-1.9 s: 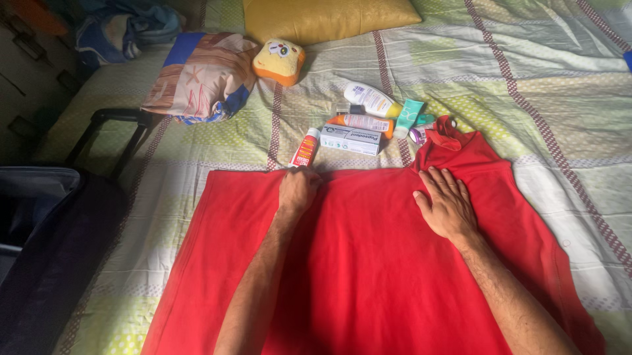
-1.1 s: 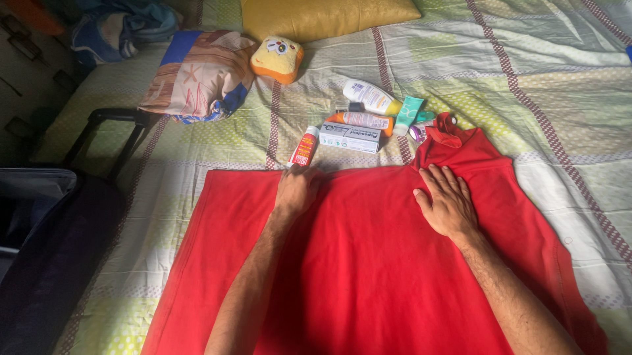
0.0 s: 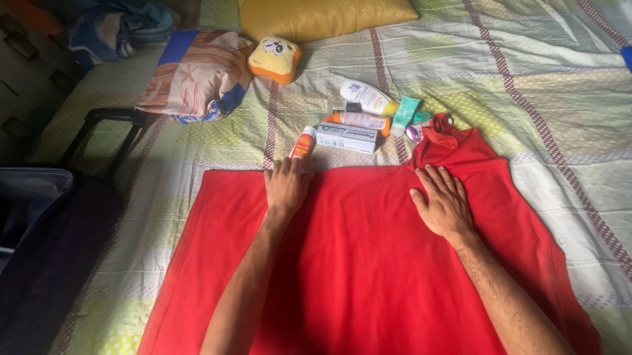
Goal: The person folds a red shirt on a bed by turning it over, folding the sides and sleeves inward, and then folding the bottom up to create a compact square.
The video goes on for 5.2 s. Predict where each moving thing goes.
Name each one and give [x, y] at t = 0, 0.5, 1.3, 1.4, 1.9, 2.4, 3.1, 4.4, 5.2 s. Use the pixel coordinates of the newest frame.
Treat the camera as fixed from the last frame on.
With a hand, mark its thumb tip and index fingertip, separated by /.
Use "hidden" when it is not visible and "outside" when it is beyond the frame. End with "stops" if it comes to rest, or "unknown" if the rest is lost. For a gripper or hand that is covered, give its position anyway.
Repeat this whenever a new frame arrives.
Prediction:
red shirt: [369, 264] [371, 265] [371, 262] [374, 260] [369, 256] [361, 250] [358, 245] [344, 241] [345, 239]
left hand: [310, 174]/[298, 162] [288, 187]/[287, 188] [288, 194]/[283, 195] [269, 191]/[262, 189] [219, 191]/[202, 188] [220, 181]/[208, 186] [202, 169]/[200, 171] [198, 162]/[200, 167] [209, 169]/[195, 169]
right hand: [414, 193]/[421, 168] [413, 193]/[421, 168] [413, 194]/[420, 170] [412, 194]/[419, 169] [386, 198]/[382, 173] [298, 200]/[297, 181] [294, 193]/[300, 165] [293, 168]/[295, 166] [281, 169]/[278, 160]

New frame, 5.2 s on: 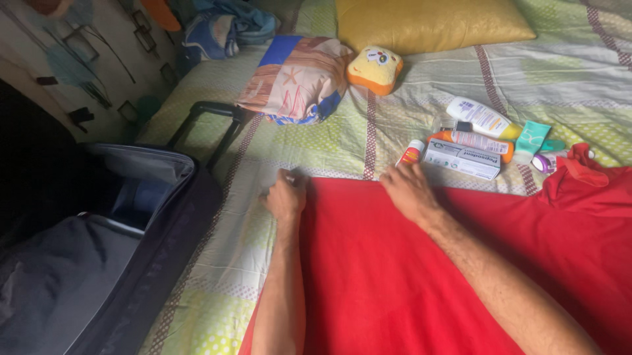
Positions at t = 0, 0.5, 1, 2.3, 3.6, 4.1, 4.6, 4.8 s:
red shirt: [456, 280] [475, 296] [499, 338] outside [476, 321] [467, 316] [479, 327] [478, 313]
left hand: [304, 177]/[289, 175] [295, 235]/[269, 214] [275, 353]/[252, 331] outside [267, 297]/[251, 280] [276, 247]/[268, 234] [283, 245]/[273, 233] [293, 217]/[275, 216]
right hand: [385, 188]/[382, 178] [351, 262]/[353, 235] outside/[337, 333] outside [301, 337]/[305, 296] [309, 287]/[316, 253] [316, 295]/[321, 258] [317, 265]/[325, 233]

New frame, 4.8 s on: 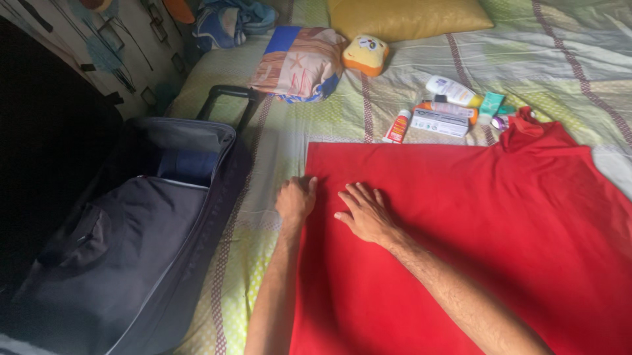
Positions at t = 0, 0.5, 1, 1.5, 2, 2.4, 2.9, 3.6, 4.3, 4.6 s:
red shirt: [464, 248] [445, 226] [430, 216] [423, 211] [425, 207] [463, 239] [463, 239] [463, 239] [455, 267] [447, 265]
left hand: [315, 180]/[298, 182] [312, 158]/[307, 163] [314, 159]/[305, 163] [312, 164]/[316, 149] [330, 165]/[326, 155] [336, 173]/[331, 154] [451, 237]/[443, 209] outside outside outside
right hand: [337, 216]/[342, 192] [329, 179]/[333, 163] [322, 144]/[324, 141] [324, 146]/[319, 141] [320, 143]/[316, 139] [363, 174]/[361, 163] [482, 223]/[487, 200] outside outside outside

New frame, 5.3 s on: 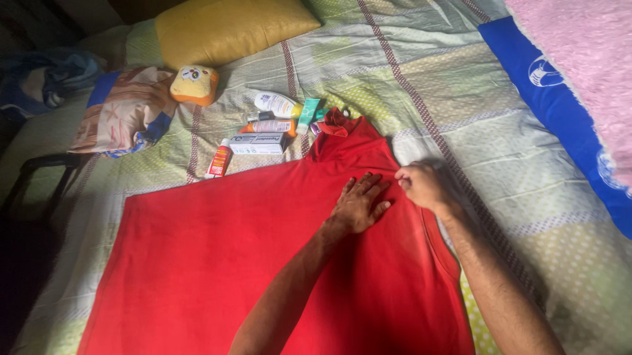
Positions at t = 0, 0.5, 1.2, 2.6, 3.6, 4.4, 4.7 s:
red shirt: [286, 264] [281, 252] [278, 253] [279, 271] [279, 274] [299, 274] [288, 277]
left hand: [389, 204]/[386, 182] [390, 170]/[398, 154] [369, 164]/[367, 150] [390, 198]/[403, 181] [403, 221]/[395, 187] [194, 252]/[184, 241] [166, 236]/[172, 213]
right hand: [403, 180]/[401, 176] [401, 177]/[403, 175] [403, 177]/[407, 175] [404, 180]/[396, 177] [400, 178]/[400, 174] [256, 244]/[252, 224] [201, 239]/[203, 227]

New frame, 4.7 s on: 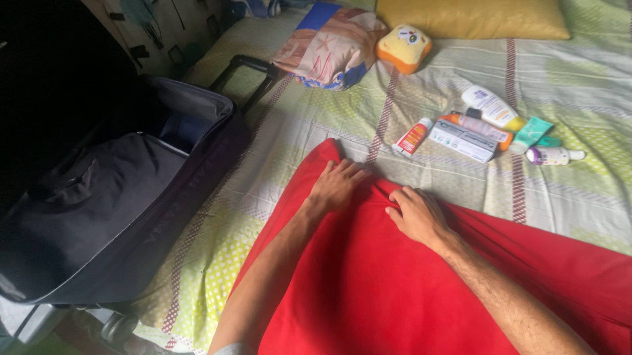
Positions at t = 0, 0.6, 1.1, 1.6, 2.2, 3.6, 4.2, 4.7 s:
red shirt: [415, 281] [409, 271] [421, 285] [438, 307] [444, 326] [453, 323] [452, 331] [436, 331]
left hand: [349, 187]/[366, 170] [326, 166]/[337, 157] [294, 193]/[302, 189] [289, 208]/[295, 205] [341, 250]/[341, 221] [326, 209]/[331, 199] [352, 226]/[347, 190] [439, 276]/[445, 252]
right hand: [388, 211]/[394, 200] [379, 192]/[384, 187] [406, 224]/[395, 211] [416, 245]/[398, 229] [425, 251]/[415, 232] [429, 264]/[424, 250] [443, 280]/[430, 261] [522, 292]/[551, 275]

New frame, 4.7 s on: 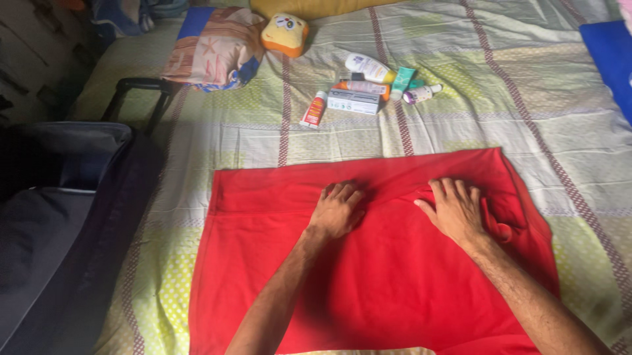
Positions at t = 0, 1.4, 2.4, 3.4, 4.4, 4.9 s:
red shirt: [370, 256] [371, 231] [391, 230] [403, 230] [384, 235] [389, 248]
left hand: [361, 214]/[360, 193] [474, 195]/[461, 161] [542, 266]/[528, 233] [540, 255]/[543, 251] [486, 193]/[468, 163] [495, 251]/[476, 211]
right hand: [419, 202]/[433, 182] [502, 151]/[506, 159] [508, 155]/[510, 158] [519, 159]/[514, 153] [475, 169]/[473, 150] [501, 178]/[507, 157]

